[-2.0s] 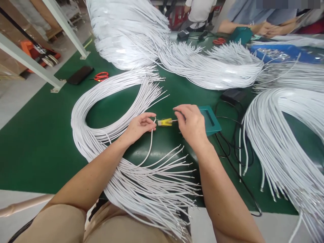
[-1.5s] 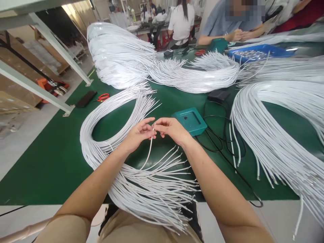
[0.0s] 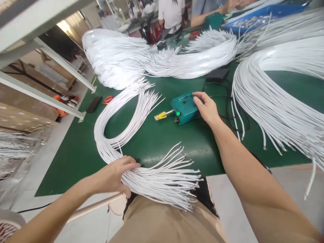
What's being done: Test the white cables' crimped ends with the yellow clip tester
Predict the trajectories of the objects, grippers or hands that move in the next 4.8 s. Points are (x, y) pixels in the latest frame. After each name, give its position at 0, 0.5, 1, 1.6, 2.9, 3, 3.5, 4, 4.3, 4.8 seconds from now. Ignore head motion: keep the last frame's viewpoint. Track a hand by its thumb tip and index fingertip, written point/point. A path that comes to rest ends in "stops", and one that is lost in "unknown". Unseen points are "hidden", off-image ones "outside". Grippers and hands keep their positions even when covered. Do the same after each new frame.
small bunch of white cables: (138, 118) (137, 122) (143, 121) (130, 113) (142, 124) (143, 122) (140, 122) (139, 119) stops
left hand: (131, 183)/(140, 162) (138, 133)/(134, 123) (136, 132)/(138, 128) (135, 121)/(136, 119) (150, 116)/(151, 117) (150, 117)/(152, 117) (149, 118)/(147, 117) (149, 119)/(147, 119) (150, 120)/(150, 120) (148, 120)/(147, 117)
right hand: (194, 98)/(193, 94) (198, 97)/(195, 94) (197, 98)/(194, 94) (197, 98)/(193, 94) (149, 110)/(150, 111) (148, 111)/(149, 112) (146, 113)/(148, 115) (147, 112)/(147, 115) (149, 108)/(150, 116) (146, 110)/(150, 117)

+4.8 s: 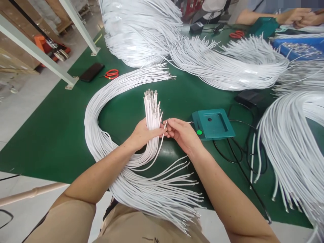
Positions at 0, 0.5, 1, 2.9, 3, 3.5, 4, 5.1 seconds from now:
single white cable: (162, 142) (161, 143) (166, 145) (182, 171) (182, 171) (182, 171) (182, 171) hidden
single white cable: hidden hidden hidden (161, 133) (165, 137) (165, 142) stops
right hand: (169, 119)/(169, 127) (167, 126)/(166, 131) (182, 126)/(179, 123) (166, 142)/(171, 146) (174, 122)/(174, 124) (172, 121)/(172, 126) (171, 120)/(169, 122) (173, 118)/(173, 127)

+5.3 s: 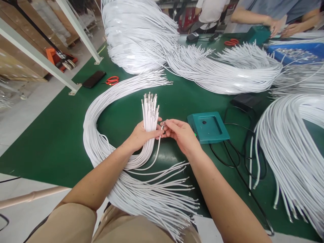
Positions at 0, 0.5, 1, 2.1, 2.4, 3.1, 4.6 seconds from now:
single white cable: (159, 144) (160, 145) (160, 144) (159, 145) (152, 159) hidden hidden
left hand: (163, 132)/(161, 121) (163, 134)/(164, 123) (163, 132)/(162, 122) (161, 133)/(161, 124) (162, 130)/(159, 119) (165, 133)/(163, 127) (163, 131)/(164, 122)
right hand: (165, 120)/(164, 127) (164, 124)/(164, 130) (177, 127)/(176, 127) (186, 119)/(187, 111) (152, 145)/(154, 147) (163, 125)/(165, 126) (165, 126)/(164, 130)

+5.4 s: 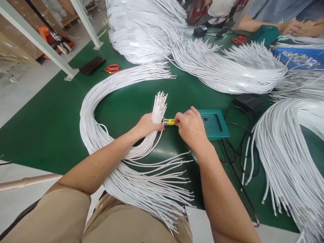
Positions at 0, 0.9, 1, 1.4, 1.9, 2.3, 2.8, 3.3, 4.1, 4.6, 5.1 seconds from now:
single white cable: (160, 137) (156, 150) (153, 157) (170, 145) stops
single white cable: hidden hidden hidden (167, 119) (167, 136) (162, 138) stops
right hand: (180, 121)/(176, 123) (153, 143)/(155, 148) (155, 146)/(159, 152) (170, 112)/(171, 116) (164, 116)/(165, 118) (165, 114)/(166, 117) (170, 109)/(168, 118) (169, 113)/(167, 118) (179, 123)/(176, 120) (178, 121)/(174, 122) (189, 114)/(191, 106)

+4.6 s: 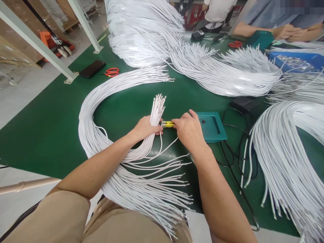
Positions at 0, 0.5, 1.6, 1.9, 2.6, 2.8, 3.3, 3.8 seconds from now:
single white cable: (161, 142) (160, 141) (171, 155) stops
single white cable: hidden hidden (167, 140) (163, 141) (156, 141) (158, 139) (162, 140) (163, 141)
right hand: (176, 124)/(173, 125) (187, 116)/(189, 109) (164, 119)/(166, 123) (163, 118)/(162, 121) (167, 115)/(168, 127) (167, 116)/(165, 122) (166, 121)/(165, 123) (179, 125)/(174, 125)

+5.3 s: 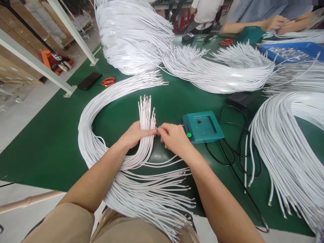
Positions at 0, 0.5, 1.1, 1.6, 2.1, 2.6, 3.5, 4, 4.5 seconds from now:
right hand: (158, 130)/(161, 137) (157, 124)/(159, 127) (157, 120)/(160, 129) (160, 120)/(160, 126) (160, 126)/(159, 129) (173, 127)/(169, 126) (167, 123)/(162, 124) (166, 125)/(163, 128) (174, 128)/(169, 128)

